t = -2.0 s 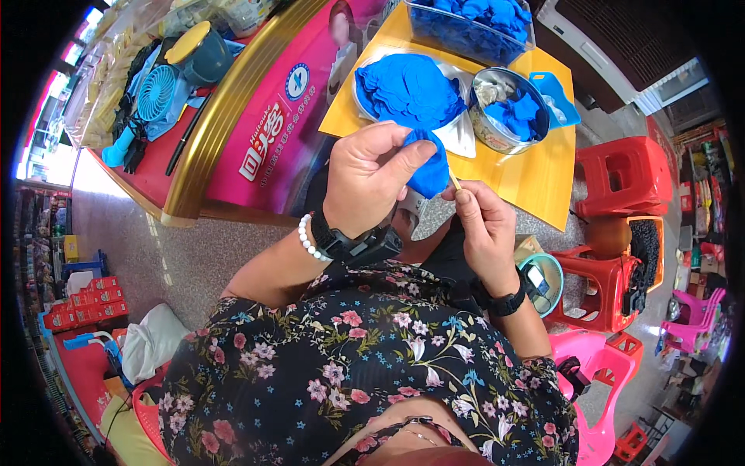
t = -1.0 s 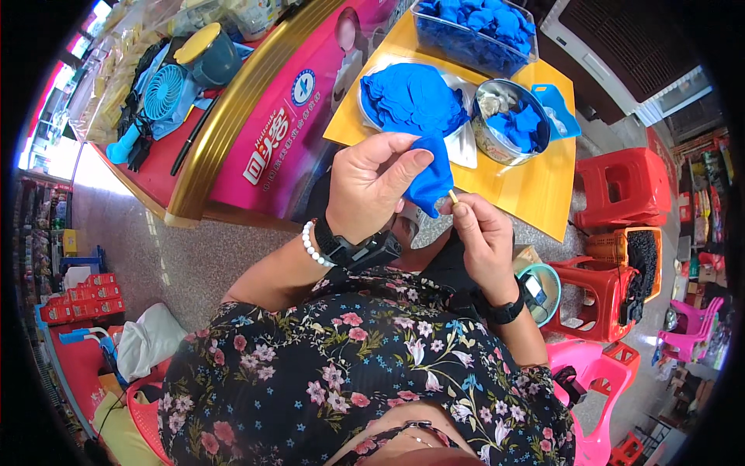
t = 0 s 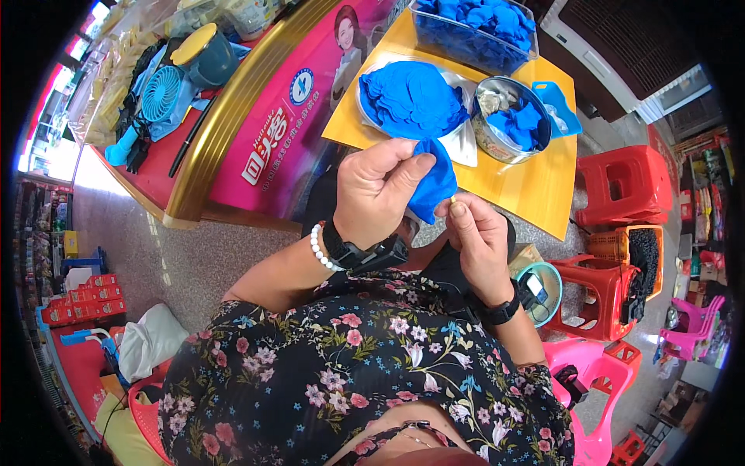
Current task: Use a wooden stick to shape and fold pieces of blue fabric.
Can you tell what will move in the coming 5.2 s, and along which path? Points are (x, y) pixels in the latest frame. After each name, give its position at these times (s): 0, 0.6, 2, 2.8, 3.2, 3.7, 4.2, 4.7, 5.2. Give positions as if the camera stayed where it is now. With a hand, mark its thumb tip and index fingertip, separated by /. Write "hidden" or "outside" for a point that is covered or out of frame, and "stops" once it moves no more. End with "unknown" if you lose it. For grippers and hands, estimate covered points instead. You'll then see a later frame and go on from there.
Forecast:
wooden stick: (453, 200) (456, 192) (497, 163) (521, 172) (490, 184) (505, 174) (517, 177) (520, 182) (528, 181)
blue fabric piece: (433, 179) (431, 170) (446, 182) (463, 173) (440, 168) (439, 207) (447, 193) (459, 199) (462, 207)
left hand: (426, 163)/(426, 161) (424, 157)/(427, 139) (449, 181)/(454, 170) (440, 200)/(439, 131) (419, 155)/(415, 112) (442, 178)/(447, 172) (446, 196)/(450, 184) (445, 202)/(446, 171) (435, 216)/(436, 206)
right hand: (457, 204)/(440, 216) (458, 202)/(449, 203) (475, 177)/(468, 174) (512, 164)/(504, 172) (461, 195)/(466, 197) (469, 183)/(464, 182) (489, 176)/(483, 178) (493, 177)/(485, 179) (493, 180)/(485, 180)

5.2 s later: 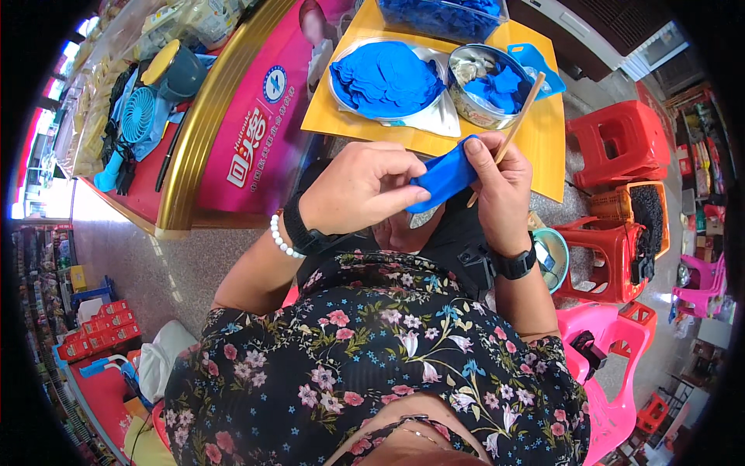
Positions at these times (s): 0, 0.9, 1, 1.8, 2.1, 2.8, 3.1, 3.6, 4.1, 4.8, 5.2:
wooden stick: (509, 140) (509, 147) (509, 146) (429, 152) (436, 157) (437, 171) (438, 173) (437, 174) (435, 165) stops
blue fabric piece: (443, 176) (442, 135) (441, 135) (384, 130) (400, 147) (400, 157) (404, 163) (401, 166) (397, 154) (407, 155) (399, 159)
left hand: (417, 188)/(417, 178) (404, 135)/(406, 113) (406, 130)/(408, 108) (378, 103)/(400, 93) (407, 129)/(428, 131) (386, 123)/(399, 108) (393, 131)/(399, 115) (397, 136)/(401, 119) (396, 131)/(399, 125) (403, 137)/(413, 124) (392, 122)/(401, 112)
right hand: (472, 143)/(464, 145) (481, 141)/(484, 143) (481, 140)/(484, 143) (445, 174)/(436, 158) (446, 177)/(437, 173) (445, 184)/(432, 182) (443, 187)/(430, 185) (443, 187)/(432, 185) (445, 177)/(432, 176) (442, 175)/(426, 180) (442, 179)/(426, 179)

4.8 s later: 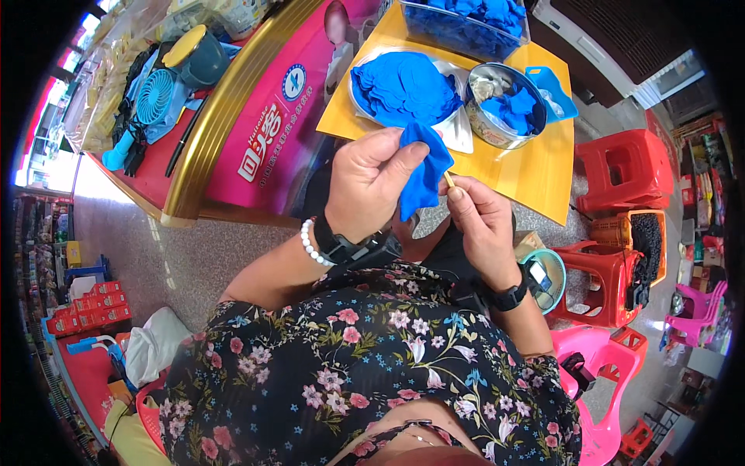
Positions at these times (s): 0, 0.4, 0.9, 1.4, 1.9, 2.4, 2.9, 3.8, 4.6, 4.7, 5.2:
wooden stick: (449, 179) (449, 181) (448, 180) (448, 177) (445, 181) (455, 194) (442, 200) (451, 201) (458, 184) (454, 187) (447, 196)
blue fabric piece: (424, 168) (416, 171) (427, 168) (421, 169) (417, 174) (430, 188) (445, 172) (451, 171) (446, 149) (444, 153) (442, 170)
left hand: (422, 150)/(432, 138) (414, 134)/(422, 125) (416, 138)/(415, 145) (412, 146)/(419, 145) (418, 154)/(420, 154) (428, 160)/(430, 160) (385, 124)/(419, 134) (412, 158)/(420, 158) (426, 151)/(433, 138) (431, 164)/(433, 145) (440, 175)/(439, 160)
right hand: (455, 191)/(438, 194) (454, 194)/(439, 193) (452, 188)/(439, 187) (454, 187)/(443, 184) (458, 193)/(453, 187) (471, 201)/(468, 195) (451, 202)/(435, 217) (461, 208)/(446, 227) (469, 198)/(450, 213) (464, 198)/(447, 214) (454, 203)/(441, 218)

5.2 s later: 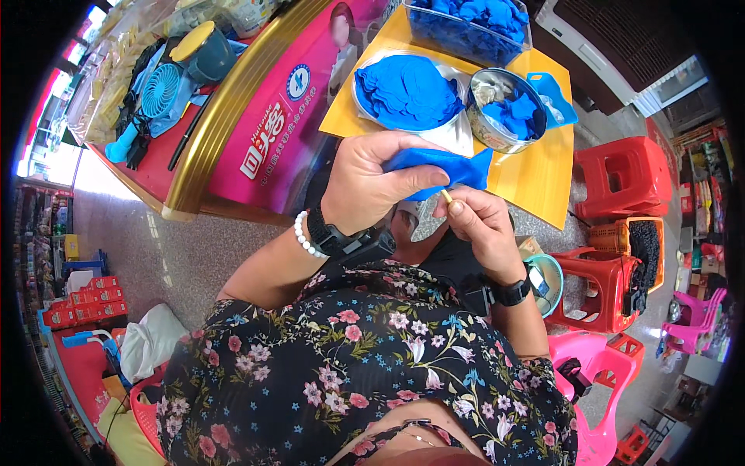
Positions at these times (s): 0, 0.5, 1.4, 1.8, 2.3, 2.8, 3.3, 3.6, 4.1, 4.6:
wooden stick: (447, 197) (453, 197) (461, 190) (455, 181) (454, 183) (466, 185) (461, 185) (460, 186) (454, 193) (454, 188)
blue fabric piece: (442, 170) (443, 172) (443, 176) (430, 168) (430, 166) (441, 155) (441, 168) (436, 170) (435, 174) (435, 168)
left hand: (440, 175)/(440, 160) (434, 171)/(438, 158) (443, 162)/(434, 164) (425, 141)/(419, 150) (416, 138)/(419, 145) (431, 142)/(436, 139) (439, 163)/(437, 158) (416, 154)/(417, 123) (414, 142)/(424, 138) (418, 142)/(425, 138)
right hand: (454, 203)/(441, 218) (461, 202)/(445, 220) (467, 196)/(449, 209) (462, 192)/(445, 204) (462, 195)/(445, 209) (473, 188)/(453, 201) (467, 189)/(447, 202) (463, 194)/(450, 196) (459, 201)/(446, 212) (460, 195)/(447, 204)

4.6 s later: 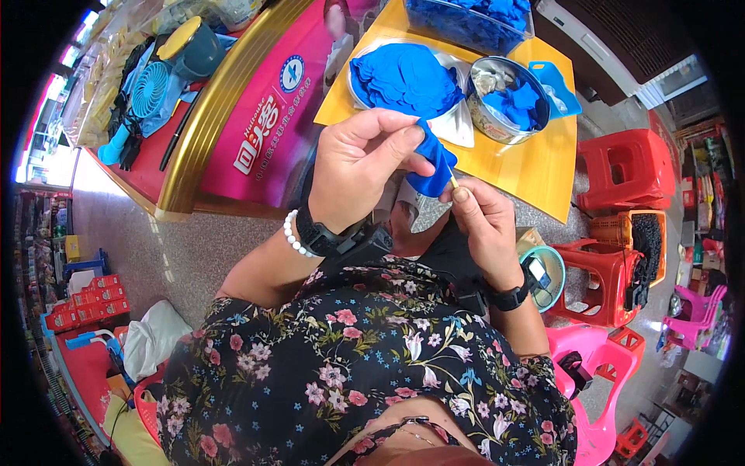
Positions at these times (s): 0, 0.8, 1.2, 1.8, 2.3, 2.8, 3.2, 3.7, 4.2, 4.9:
wooden stick: (454, 182) (449, 195) (459, 174) (479, 161) (482, 155) (534, 121) (535, 132) (515, 160) (518, 175) (482, 169)
blue fabric piece: (433, 162) (435, 168) (437, 160) (439, 152) (435, 154) (508, 93) (506, 92) (506, 92) (506, 92) hidden
blue fabric piece: hidden hidden hidden hidden hidden hidden hidden (416, 76) (419, 81) (417, 170)
left hand: (415, 134)/(423, 130) (426, 138)/(432, 134) (425, 127)/(430, 126) (424, 110)/(424, 108) (425, 113)/(430, 126) (404, 117)/(403, 122) (408, 102)/(412, 87) (412, 91)/(417, 88) (415, 72)/(408, 67) (383, 186)/(407, 171)
right hand: (461, 190)/(447, 199) (458, 194)/(439, 210) (459, 185)/(448, 193) (453, 176)/(444, 174) (455, 171)/(458, 186) (517, 110)/(518, 120) (521, 122)/(516, 119) (498, 159)/(487, 158) (500, 172)/(489, 172) (448, 175)/(448, 188)

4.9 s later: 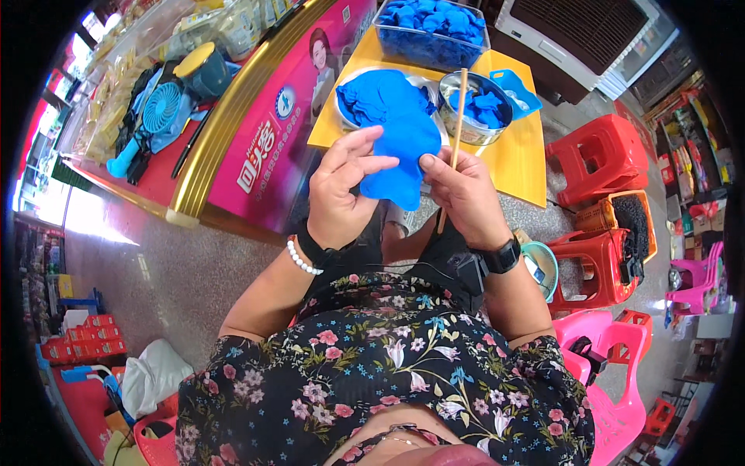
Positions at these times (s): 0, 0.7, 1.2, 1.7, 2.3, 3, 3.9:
wooden stick: (455, 149) (473, 182) (451, 190) (470, 162) (436, 139) (441, 153) (460, 141)
blue fabric piece: (403, 157) (422, 179) (401, 187) (432, 163) (403, 155) (411, 166) (395, 151)
left hand: (376, 176)/(395, 156) (404, 201)/(406, 196) (394, 194)/(401, 184) (388, 160)/(401, 157) (372, 155)/(384, 153) (385, 164)/(396, 160) (391, 159)/(394, 158)
right hand: (429, 157)/(431, 169) (439, 198)/(442, 209) (422, 211)/(422, 218) (438, 181)/(435, 182) (410, 158)/(400, 157) (423, 163)/(412, 164) (425, 162)/(440, 161)

